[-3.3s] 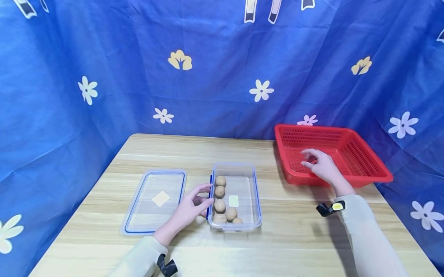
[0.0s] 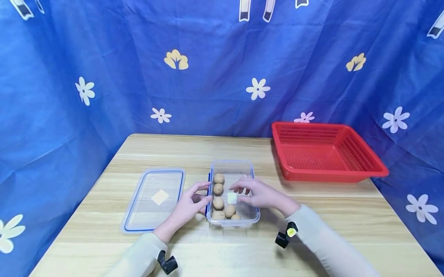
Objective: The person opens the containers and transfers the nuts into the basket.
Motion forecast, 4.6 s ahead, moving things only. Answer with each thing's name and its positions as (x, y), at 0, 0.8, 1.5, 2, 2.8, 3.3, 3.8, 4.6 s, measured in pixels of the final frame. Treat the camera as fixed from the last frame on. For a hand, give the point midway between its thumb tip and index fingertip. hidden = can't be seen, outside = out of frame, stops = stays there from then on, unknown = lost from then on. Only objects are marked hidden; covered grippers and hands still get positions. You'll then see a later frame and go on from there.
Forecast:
light brown walnut: (230, 210) (230, 210) (230, 212) (230, 211) (229, 205) (233, 195) (241, 187) (265, 174)
right hand: (222, 197) (217, 205) (219, 212) (218, 213) (216, 206) (220, 196) (228, 188) (250, 172)

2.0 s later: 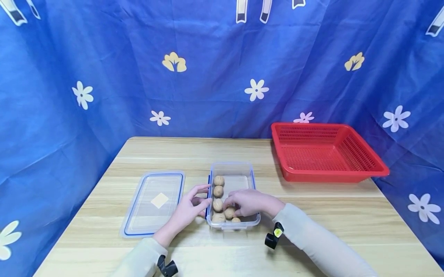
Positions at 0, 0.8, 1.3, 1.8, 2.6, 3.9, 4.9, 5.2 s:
light brown walnut: (230, 212) (228, 206) (232, 196) (239, 188) (262, 173) (300, 158) (281, 155) (281, 155)
right hand: (218, 215) (216, 208) (220, 197) (227, 189) (249, 173) (289, 156) (297, 157) (297, 156)

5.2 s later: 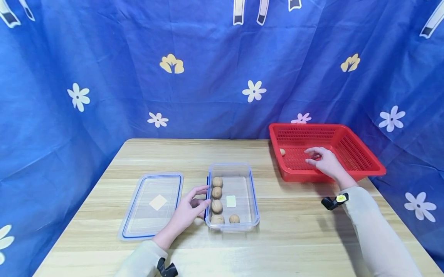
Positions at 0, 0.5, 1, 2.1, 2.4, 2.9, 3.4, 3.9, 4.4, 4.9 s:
right hand: (295, 157) (294, 155) (286, 155) (264, 160) (259, 163) (246, 177) (234, 190) (226, 198) (223, 210) (221, 217)

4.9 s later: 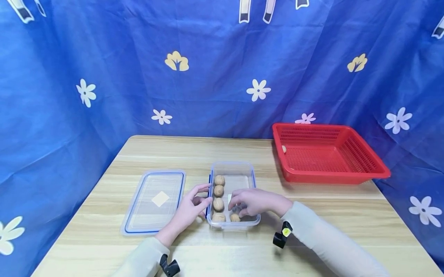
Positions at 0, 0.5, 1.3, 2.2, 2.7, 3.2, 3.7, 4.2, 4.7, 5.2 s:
small light brown walnut: (235, 218) (235, 218) (235, 217) (235, 204) (242, 194) (255, 182) (272, 169) (290, 159) (302, 156) (307, 165)
right hand: (224, 215) (224, 218) (223, 219) (222, 207) (229, 196) (242, 184) (259, 171) (276, 160) (289, 156) (293, 156)

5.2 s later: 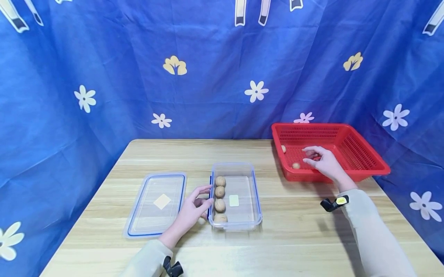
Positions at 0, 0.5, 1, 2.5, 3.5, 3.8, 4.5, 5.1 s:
right hand: (292, 155) (289, 156) (274, 159) (236, 188) (215, 210) (212, 214) (209, 221) (208, 222)

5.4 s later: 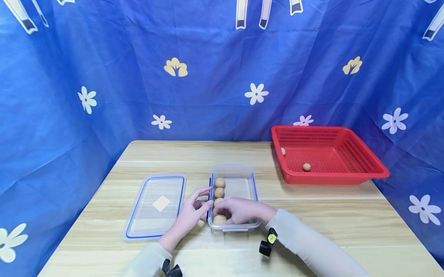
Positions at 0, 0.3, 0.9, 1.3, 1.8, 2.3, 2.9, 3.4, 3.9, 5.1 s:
large light brown walnut: (220, 221) (220, 218) (223, 210) (229, 203) (240, 191) (256, 177) (278, 163) (295, 156) (299, 160) (290, 151)
right hand: (207, 223) (208, 221) (210, 212) (215, 205) (227, 192) (243, 179) (267, 164) (283, 156) (287, 159) (268, 163)

